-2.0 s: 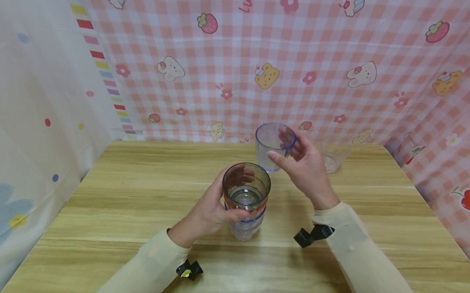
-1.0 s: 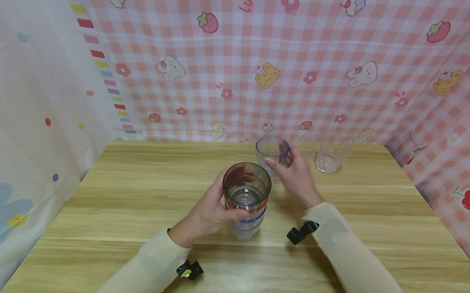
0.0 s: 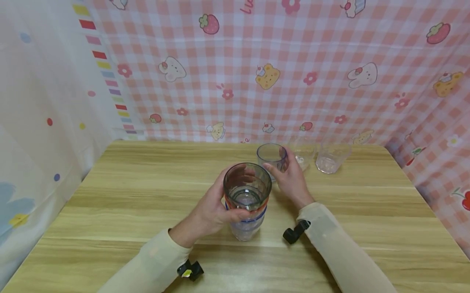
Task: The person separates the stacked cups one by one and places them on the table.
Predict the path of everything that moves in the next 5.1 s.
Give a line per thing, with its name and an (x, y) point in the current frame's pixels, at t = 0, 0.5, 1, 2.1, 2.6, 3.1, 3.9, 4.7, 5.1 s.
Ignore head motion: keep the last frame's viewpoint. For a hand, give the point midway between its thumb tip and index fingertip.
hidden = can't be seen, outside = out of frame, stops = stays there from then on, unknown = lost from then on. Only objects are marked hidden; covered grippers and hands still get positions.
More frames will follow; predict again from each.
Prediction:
right hand: (270, 154) (268, 152) (265, 150) (271, 156) (276, 157) (272, 163) (267, 174) (253, 183) (251, 182)

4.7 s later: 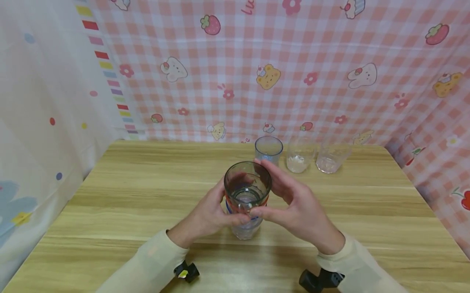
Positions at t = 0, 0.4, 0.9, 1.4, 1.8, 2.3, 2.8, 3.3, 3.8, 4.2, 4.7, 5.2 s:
dark smoky transparent cup: (248, 188) (247, 188) (248, 185) (249, 180) (253, 175) (260, 165) (268, 154) (272, 147) (266, 148) (259, 153) (253, 157) (246, 163)
right hand: (254, 182) (252, 181) (252, 179) (255, 174) (258, 170) (265, 160) (274, 149) (277, 141) (271, 142) (264, 147) (256, 152) (251, 158)

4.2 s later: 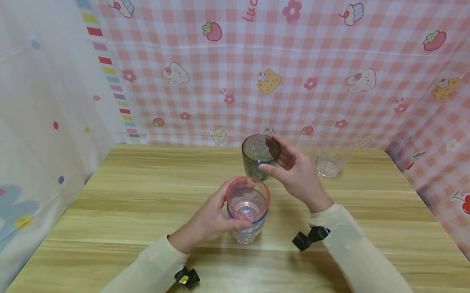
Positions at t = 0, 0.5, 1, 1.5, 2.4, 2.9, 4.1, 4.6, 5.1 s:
dark smoky transparent cup: (260, 156) (254, 161) (247, 166) (244, 169) (242, 167) (238, 163) (236, 158) stops
right hand: (264, 150) (256, 156) (252, 161) (250, 165) (246, 163) (240, 155) (243, 156) (244, 153) (249, 167)

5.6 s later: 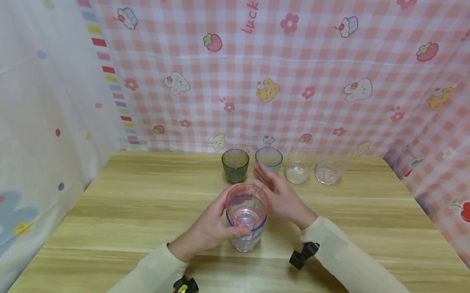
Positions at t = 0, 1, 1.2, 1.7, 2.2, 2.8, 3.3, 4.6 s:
pink transparent cup: (247, 208) (247, 208) (247, 208) (247, 208) (247, 208) (246, 209) (247, 207) (258, 193)
right hand: (254, 171) (265, 180) (266, 183) (264, 191) (257, 199) (251, 201) (249, 200) (261, 186)

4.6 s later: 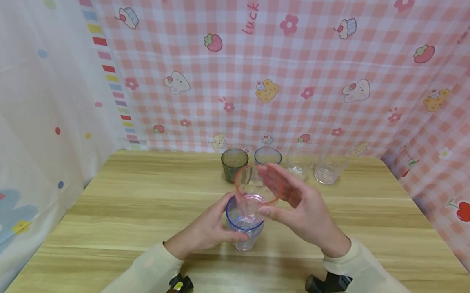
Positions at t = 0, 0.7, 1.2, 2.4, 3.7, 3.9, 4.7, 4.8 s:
pink transparent cup: (257, 192) (279, 189) (294, 189) (322, 192) (341, 197) stops
right hand: (261, 185) (282, 182) (295, 182) (321, 183) (342, 189) (345, 190) (349, 188) (351, 188)

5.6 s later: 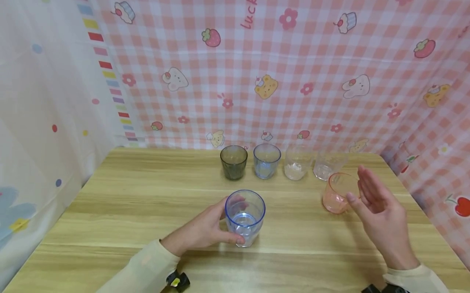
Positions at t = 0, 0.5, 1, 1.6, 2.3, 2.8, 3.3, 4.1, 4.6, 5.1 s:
blue-rimmed transparent cup: (245, 214) (245, 214) (245, 214) (245, 214) (245, 215) (245, 213) (246, 211) (258, 198) (277, 193) (295, 193)
right hand: (348, 180) (316, 187) (286, 195) (263, 201) (248, 205) (248, 203) (249, 202) (261, 191) (280, 186) (296, 185)

